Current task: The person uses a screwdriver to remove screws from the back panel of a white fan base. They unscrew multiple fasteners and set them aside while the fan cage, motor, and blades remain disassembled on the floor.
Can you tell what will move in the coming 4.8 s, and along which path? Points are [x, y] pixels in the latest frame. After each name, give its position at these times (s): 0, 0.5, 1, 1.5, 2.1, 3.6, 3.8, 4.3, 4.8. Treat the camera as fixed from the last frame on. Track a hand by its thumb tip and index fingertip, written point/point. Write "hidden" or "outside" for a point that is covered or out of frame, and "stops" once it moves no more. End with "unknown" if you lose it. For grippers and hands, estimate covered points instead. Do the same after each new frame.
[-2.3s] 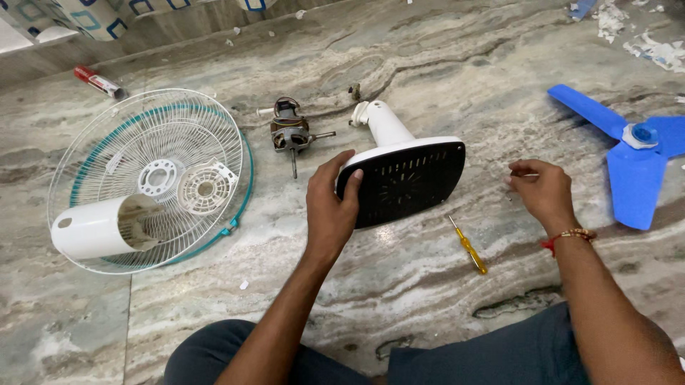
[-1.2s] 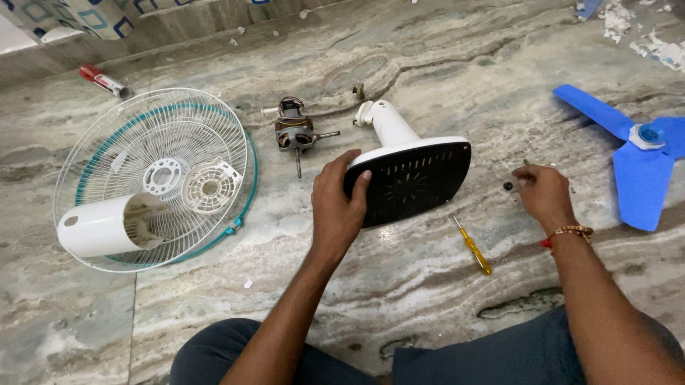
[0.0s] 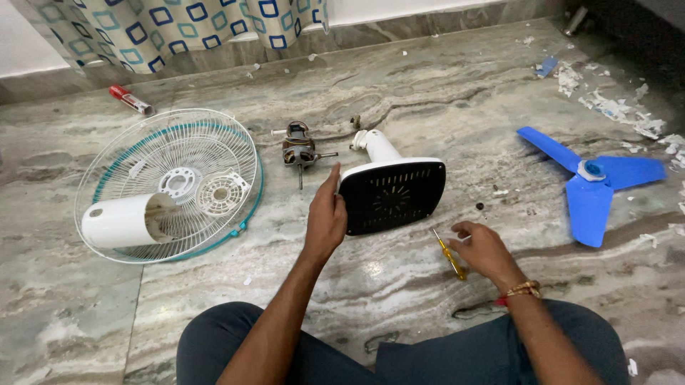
white fan base with black bottom panel: [391, 190] [394, 193] [392, 190] [388, 192] [400, 188] [394, 195] [401, 193] [406, 191] [409, 193]
yellow screwdriver: [448, 255] [442, 243] [481, 205] [447, 197] [438, 199] [431, 173] [410, 182] [421, 189] [425, 192]
left hand: [336, 198]/[336, 163] [352, 191]/[340, 172] [349, 185]/[342, 176] [349, 193]/[342, 182] [387, 206]/[390, 166] [379, 193]/[372, 150] [380, 192]/[373, 149] [387, 195]/[378, 151] [391, 199]/[382, 154]
right hand: [448, 243]/[456, 229] [444, 251]/[446, 242] [462, 203]/[470, 204] [430, 195]/[446, 173] [419, 199]/[429, 183] [421, 183]/[433, 165] [400, 197]/[410, 170] [418, 196]/[422, 182] [423, 195]/[429, 182]

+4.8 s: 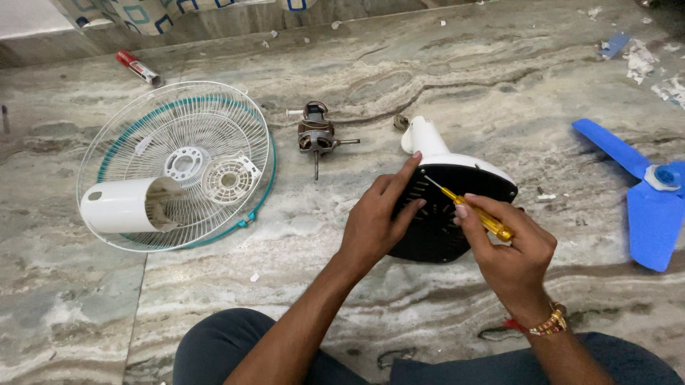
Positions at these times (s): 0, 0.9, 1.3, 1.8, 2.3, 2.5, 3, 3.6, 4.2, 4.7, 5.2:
yellow screwdriver: [471, 210] [469, 209] [467, 211] [464, 211] [462, 215] [446, 199] [459, 209] [466, 212] [460, 203] [455, 214] [458, 216]
right hand: [464, 207]/[472, 192] [460, 210]/[470, 192] [455, 214]/[466, 197] [454, 214]/[463, 195] [452, 219]/[456, 199] [459, 225]/[451, 204] [447, 223]/[458, 199] [460, 215]/[466, 197] [472, 207]/[452, 212] [468, 206]/[438, 214] [466, 207]/[440, 213]

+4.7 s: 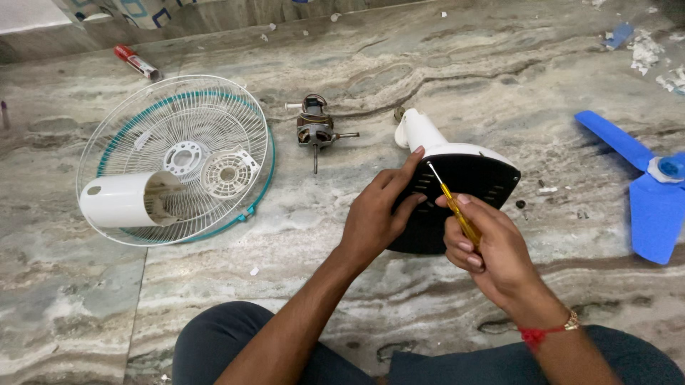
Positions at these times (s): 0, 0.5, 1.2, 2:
right hand: [468, 198]/[438, 207] [466, 199]/[440, 205] [452, 204]/[453, 193] [464, 197]/[439, 206]

